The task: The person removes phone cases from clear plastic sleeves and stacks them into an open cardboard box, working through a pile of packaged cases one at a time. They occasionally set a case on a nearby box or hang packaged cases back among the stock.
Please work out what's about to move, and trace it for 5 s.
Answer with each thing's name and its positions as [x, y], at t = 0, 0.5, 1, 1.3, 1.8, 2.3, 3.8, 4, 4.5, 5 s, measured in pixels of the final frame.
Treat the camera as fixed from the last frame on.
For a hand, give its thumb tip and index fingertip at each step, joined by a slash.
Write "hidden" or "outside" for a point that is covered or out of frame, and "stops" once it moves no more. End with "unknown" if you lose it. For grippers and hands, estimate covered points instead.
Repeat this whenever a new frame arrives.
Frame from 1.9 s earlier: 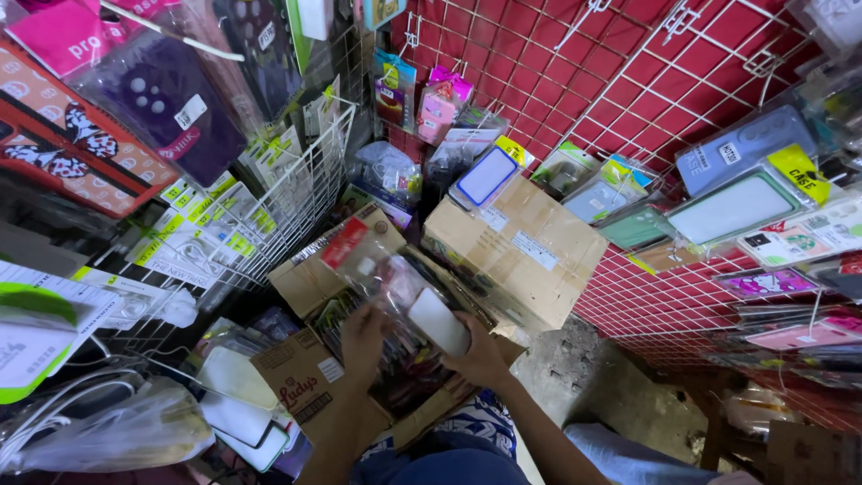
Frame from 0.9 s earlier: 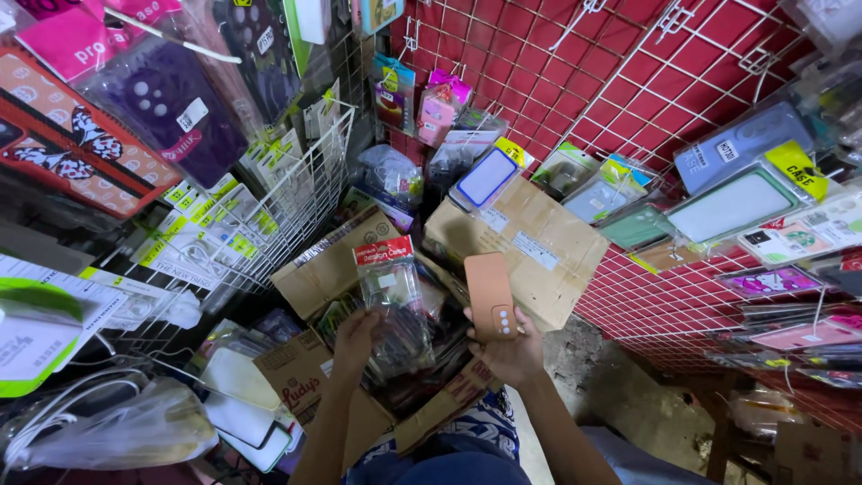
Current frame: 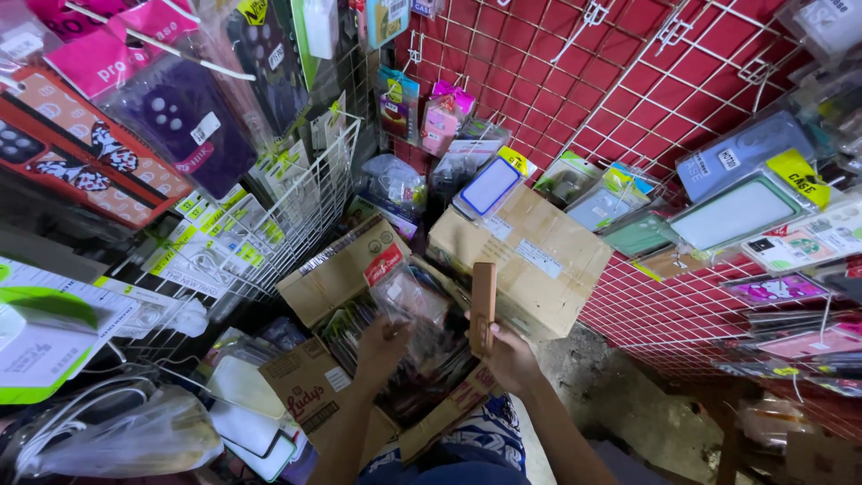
tan phone case with white inside: [482, 307] [462, 292] [443, 287] [454, 286] [511, 170] [499, 176] [499, 184] stops
clear sleeve with red header: [408, 299] [426, 292] [441, 280] [453, 277] [514, 166] [504, 173] [504, 180] stops
open Ludy's cardboard box of cases: [381, 350] [381, 350] [381, 350] [381, 350] [395, 334] [391, 339] [408, 354] [413, 357] [403, 339] [401, 340]
left hand: [407, 328]/[401, 331] [426, 323]/[424, 305] [443, 314]/[440, 300] [446, 300]/[447, 287] [465, 372]/[461, 371] [480, 448]/[471, 418] [480, 454]/[484, 422] [485, 467]/[478, 452] [472, 448]/[457, 409] [440, 429]/[437, 412]
right hand: [494, 326]/[477, 310] [463, 327]/[461, 306] [458, 326]/[460, 301] [475, 305]/[469, 288] [517, 197]/[526, 177] [504, 194]/[513, 182] [491, 419]/[494, 417] [486, 420]/[491, 415] [488, 427]/[470, 393] [470, 404]/[472, 395]

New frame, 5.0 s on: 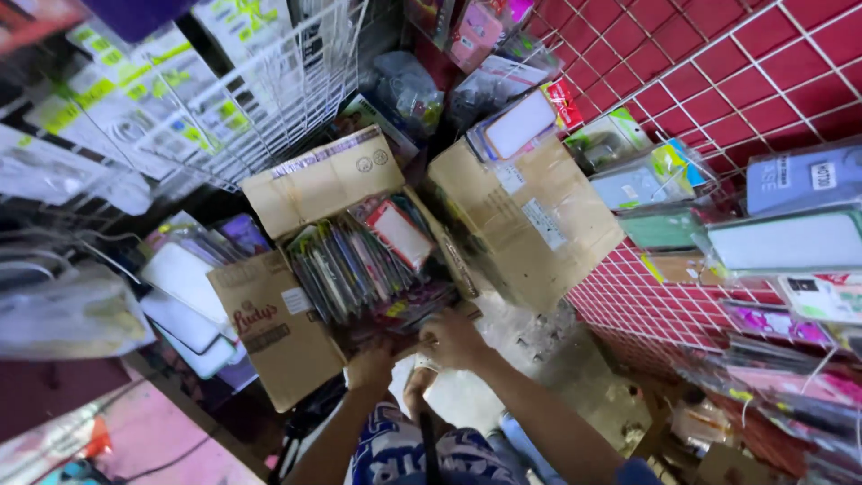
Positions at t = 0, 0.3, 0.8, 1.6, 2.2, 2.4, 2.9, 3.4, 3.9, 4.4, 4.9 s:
open Ludy's cardboard box of cases: [366, 269] [367, 281] [362, 278] [387, 295] [386, 301] [389, 302] [381, 303] [383, 297] stops
red HAPPY phone case: [400, 234] [400, 234] [400, 234] [400, 234] [400, 234] [400, 234] [400, 234] [400, 234] [400, 234] [418, 254] [427, 262]
clear plastic sleeve: [396, 230] [396, 230] [396, 230] [396, 230] [396, 230] [396, 230] [396, 230] [396, 230] [396, 230] [417, 250] [426, 257]
left hand: [387, 364]/[387, 348] [401, 372]/[394, 350] [341, 349]/[300, 323] [342, 371]/[287, 358] [340, 380]/[331, 376] [340, 385]/[335, 383] [358, 396]/[353, 393] [383, 378]/[372, 369] [381, 332]/[375, 329] [383, 313]/[379, 306] [398, 307]/[394, 306]
right hand: [422, 349]/[427, 340] [440, 263]/[447, 237] [456, 263]/[457, 253] [475, 313]/[479, 289] [471, 319]/[470, 301] [472, 318]/[469, 300] [469, 303]/[469, 290] [476, 337]/[470, 299] [428, 293]/[446, 258] [434, 294]/[441, 281] [421, 322]/[429, 293]

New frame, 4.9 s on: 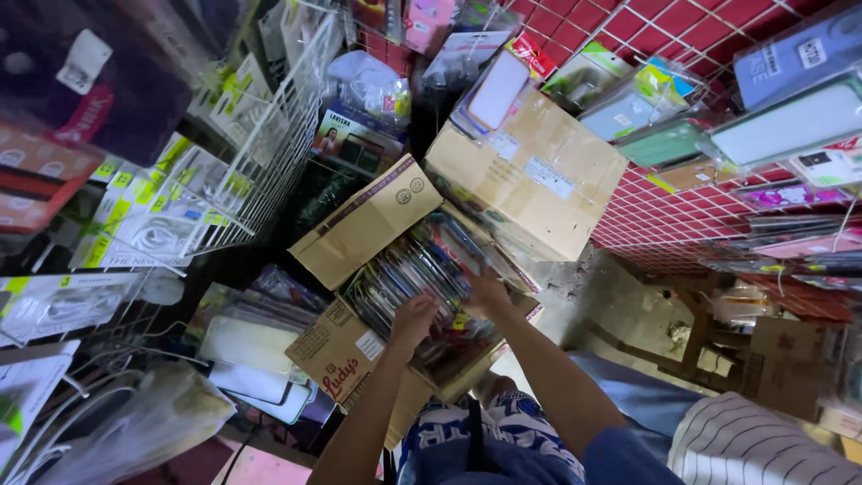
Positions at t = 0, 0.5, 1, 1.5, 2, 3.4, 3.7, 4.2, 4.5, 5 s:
red HAPPY phone case: [455, 253] [440, 276] [470, 298] [530, 322] [547, 325] [504, 254] [502, 251] [520, 258] [529, 260] [536, 265]
clear plastic sleeve: [453, 249] [438, 270] [467, 290] [527, 316] [545, 319] [500, 248] [498, 246] [517, 253] [528, 255] [534, 260]
left hand: [437, 300]/[432, 299] [452, 298]/[451, 294] [454, 305]/[452, 312] [524, 337]/[522, 324] [565, 360]/[539, 328] [521, 294]/[488, 274] [524, 295]/[488, 268] [542, 305]/[503, 267] [544, 303]/[502, 260] [549, 304]/[508, 268]
right hand: [462, 306]/[461, 276] [462, 327]/[458, 303] [502, 337]/[500, 316] [586, 365]/[582, 354] [606, 376]/[602, 358] [555, 303]/[542, 295] [539, 307]/[543, 294] [548, 313]/[552, 306] [550, 314]/[557, 308] [563, 320]/[569, 315]

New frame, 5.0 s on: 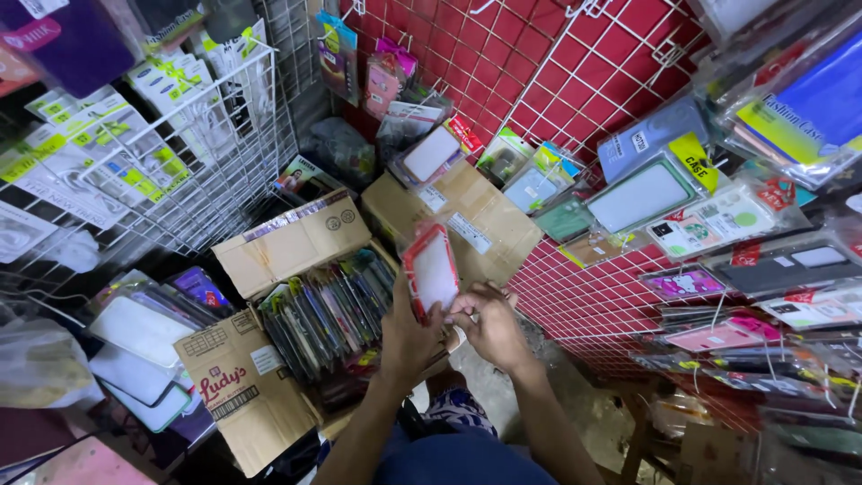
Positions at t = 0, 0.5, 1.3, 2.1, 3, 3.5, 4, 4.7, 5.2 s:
red HAPPY phone case: [432, 272] [432, 269] [433, 272] [425, 270] [386, 250] [418, 263] [429, 270] [456, 272] [463, 275]
clear plastic sleeve: [431, 267] [429, 262] [430, 265] [423, 265] [383, 248] [413, 259] [421, 265] [438, 262] [381, 236]
left hand: [438, 305]/[404, 267] [451, 320]/[416, 259] [447, 320]/[426, 269] [443, 315]/[423, 282] [411, 283]/[393, 264] [438, 297]/[420, 275] [449, 305]/[435, 291] [407, 272]/[420, 274] [361, 255]/[368, 245]
right hand: [448, 320]/[453, 317] [458, 318]/[460, 312] [458, 322]/[460, 313] [457, 330]/[455, 325] [477, 317]/[471, 314] [465, 312]/[462, 296] [462, 312]/[464, 302] [489, 308]/[491, 299] [505, 298]/[506, 291]

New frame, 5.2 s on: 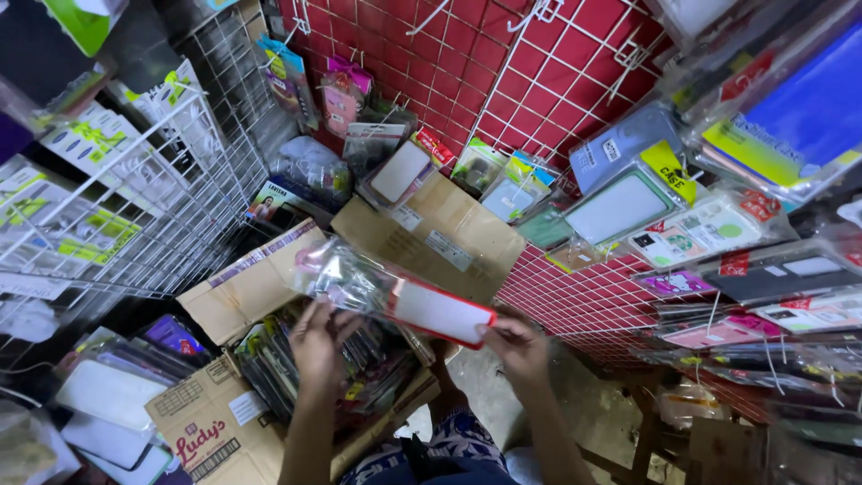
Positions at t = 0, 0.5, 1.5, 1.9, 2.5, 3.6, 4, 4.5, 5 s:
red HAPPY phone case: [440, 313] [465, 322] [463, 261] [477, 277] [491, 234] [433, 242] [432, 241] [408, 176] [388, 173]
clear plastic sleeve: [350, 280] [344, 254] [330, 293] [348, 292] [384, 276] [424, 227] [432, 234] [405, 177] [389, 176]
left hand: [330, 303]/[337, 291] [320, 262]/[325, 263] [296, 294]/[306, 289] [315, 296]/[324, 291] [343, 269]/[350, 274] [424, 243]/[409, 228] [425, 220]/[414, 208] [369, 207]/[362, 197] [369, 208]/[359, 200]
right hand: [486, 334]/[487, 326] [503, 338]/[490, 322] [501, 264]/[450, 289] [515, 282]/[467, 302] [526, 242]/[477, 256] [428, 275]/[442, 244] [446, 240]/[441, 228] [421, 183]/[427, 180] [400, 185]/[409, 185]

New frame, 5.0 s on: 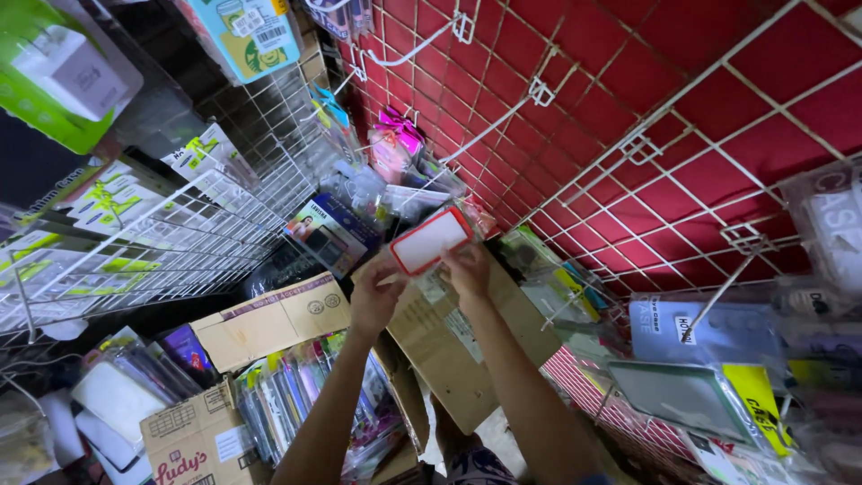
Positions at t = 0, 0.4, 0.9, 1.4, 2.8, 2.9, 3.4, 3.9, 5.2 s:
dark phone case in clear packaging: hidden hidden hidden [366, 452] [331, 444] [326, 450] [326, 452] [337, 445] [376, 456]
left hand: [401, 279]/[393, 267] [391, 320]/[388, 306] [354, 434]/[349, 423] [357, 456]/[352, 442] [334, 470]/[339, 449] [330, 477]/[335, 451] outside/[332, 462] outside/[338, 453] outside/[356, 463]
right hand: [442, 253]/[452, 253] [444, 312]/[446, 301] [373, 460]/[370, 440] [367, 447]/[376, 419] outside outside outside outside outside

